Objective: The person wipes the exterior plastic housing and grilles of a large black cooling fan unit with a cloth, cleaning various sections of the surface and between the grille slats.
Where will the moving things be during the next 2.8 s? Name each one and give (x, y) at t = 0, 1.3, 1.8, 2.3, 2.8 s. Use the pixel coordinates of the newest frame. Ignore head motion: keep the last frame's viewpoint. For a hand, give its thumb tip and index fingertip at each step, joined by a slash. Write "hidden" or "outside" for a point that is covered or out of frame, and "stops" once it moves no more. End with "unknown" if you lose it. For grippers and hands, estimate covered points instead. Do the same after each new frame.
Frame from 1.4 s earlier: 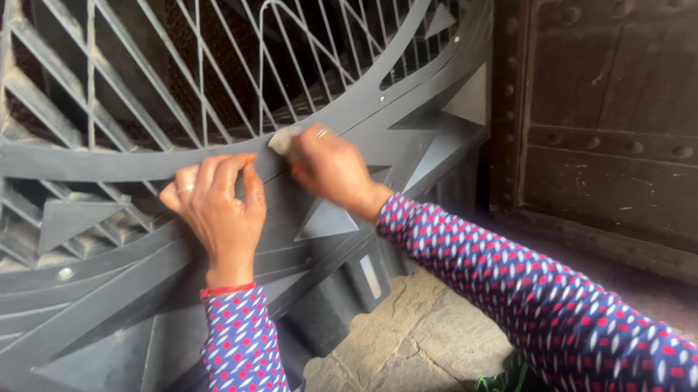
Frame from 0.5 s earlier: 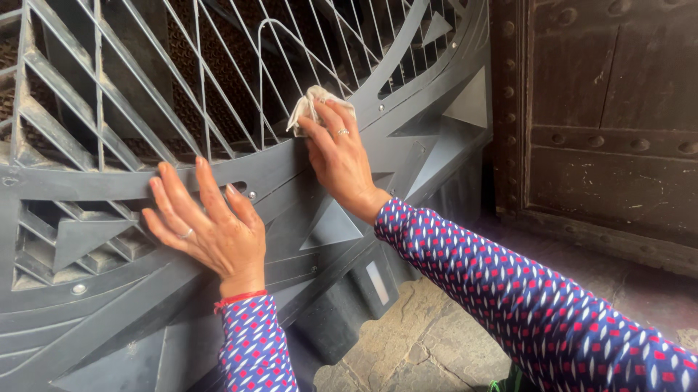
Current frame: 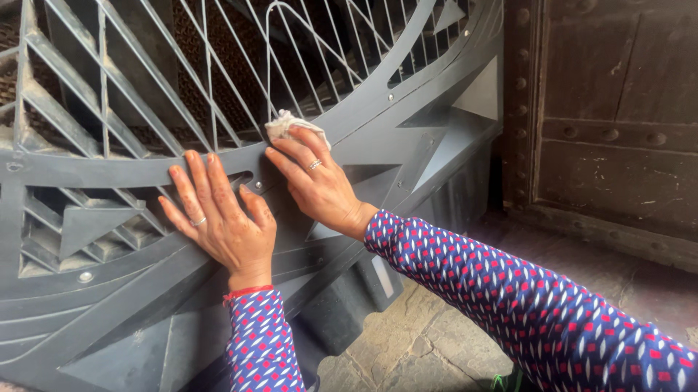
crumpled off-white cloth: (290, 127) (277, 135) (266, 166) (293, 107) (310, 140)
right hand: (297, 174)/(272, 146) (287, 176)/(263, 151) (284, 196)/(272, 187) (307, 143)/(284, 121) (315, 171)/(297, 159)

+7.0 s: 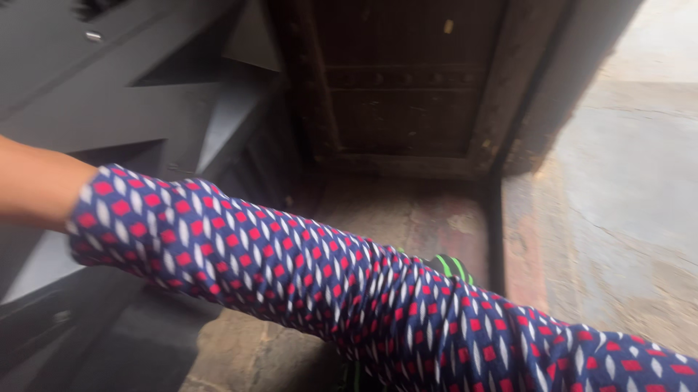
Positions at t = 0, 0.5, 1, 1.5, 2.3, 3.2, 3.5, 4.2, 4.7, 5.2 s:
left hand: (95, 185)/(87, 179) outside outside outside outside outside outside outside outside outside

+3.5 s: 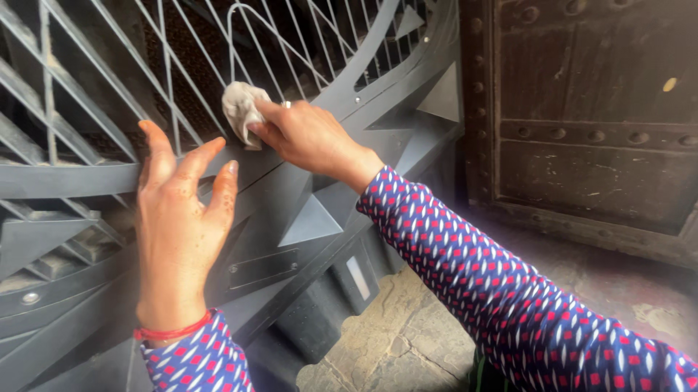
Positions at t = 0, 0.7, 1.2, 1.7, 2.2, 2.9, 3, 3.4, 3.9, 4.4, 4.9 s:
crumpled off-white cloth: (243, 110) (261, 113) (268, 73) (273, 82) (279, 99) (286, 62) (289, 61) (276, 80) (284, 78) (287, 95) (305, 64)
right hand: (249, 126)/(261, 119) (263, 125)/(281, 115) (273, 85)/(287, 76) (278, 112)/(264, 73) (263, 128)/(289, 115) (294, 87)/(294, 54) (303, 95)/(294, 57) (294, 104)/(285, 66) (306, 115)/(280, 70) (309, 115)/(293, 97) (313, 69)/(314, 57)

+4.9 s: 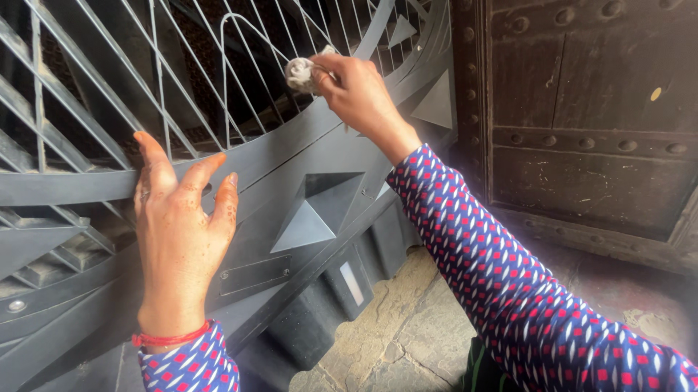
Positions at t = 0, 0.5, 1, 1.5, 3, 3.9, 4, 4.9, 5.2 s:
crumpled off-white cloth: (304, 74) (302, 87) (306, 88) (336, 45) (273, 173) (281, 173) (251, 208) (329, 135) (336, 129)
left hand: (233, 180)/(220, 156) (236, 177)/(222, 152) (238, 174)/(224, 150) (239, 177)/(225, 153) (221, 172)/(205, 148) (236, 210)/(220, 176) (234, 213)/(221, 177) (224, 210)/(215, 178) (230, 208)/(219, 174)
right hand: (313, 79)/(313, 68) (292, 106)/(303, 72) (298, 98)/(310, 94) (351, 49)/(335, 61) (306, 191)/(284, 172) (292, 216)/(289, 192) (271, 242)/(259, 217) (342, 169)/(337, 148) (335, 169)/(337, 138)

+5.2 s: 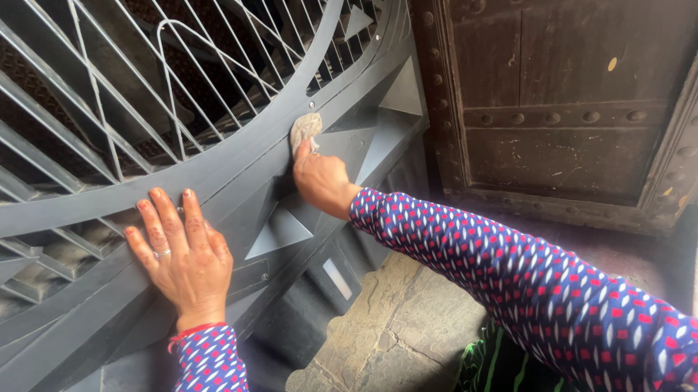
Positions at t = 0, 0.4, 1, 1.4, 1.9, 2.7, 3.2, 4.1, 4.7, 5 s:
crumpled off-white cloth: (305, 132) (233, 200) (302, 121) (336, 103) (323, 82) (325, 81) (335, 56) (328, 88) (294, 122) (308, 108)
left hand: (204, 222)/(188, 191) (222, 208)/(206, 175) (216, 199)/(198, 170) (214, 199)/(199, 173) (216, 198)/(201, 171) (222, 192)/(210, 165) (220, 190)/(206, 160) (213, 191)/(200, 163) (214, 191)/(200, 164) (212, 197)/(202, 172)
right hand: (309, 172)/(308, 141) (265, 222)/(240, 197) (319, 156)/(315, 136) (340, 141)/(339, 115) (335, 122)/(331, 85) (342, 103)/(327, 78) (346, 88)/(343, 58) (329, 119)/(333, 101) (297, 156)/(299, 136) (311, 142)/(314, 118)

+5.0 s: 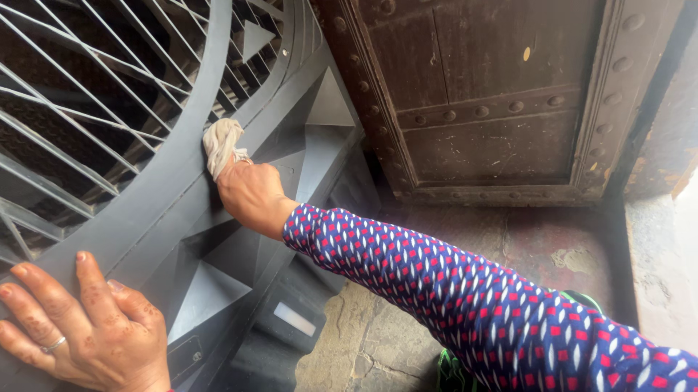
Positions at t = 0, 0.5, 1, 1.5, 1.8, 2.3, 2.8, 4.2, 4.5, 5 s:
crumpled off-white cloth: (222, 146) (287, 138) (259, 154) (291, 143) (364, 138) (286, 123) (294, 125) (293, 132) (312, 130) (307, 189)
left hand: (109, 289)/(88, 261) (109, 288)/(90, 266) (108, 288)/(87, 261) (119, 291)/(105, 260) (121, 289)/(103, 256) (113, 293)/(101, 267) (116, 296)/(104, 266) (114, 272)/(99, 242) (116, 277)/(97, 247) (118, 281)/(103, 251)
right hand: (234, 183)/(232, 155) (289, 164)/(289, 133) (268, 183)/(265, 167) (302, 171)/(305, 168) (362, 163)/(369, 140) (274, 157)/(276, 155) (292, 135)/(294, 127) (290, 146)/(284, 139) (315, 149)/(323, 145) (306, 215)/(306, 214)

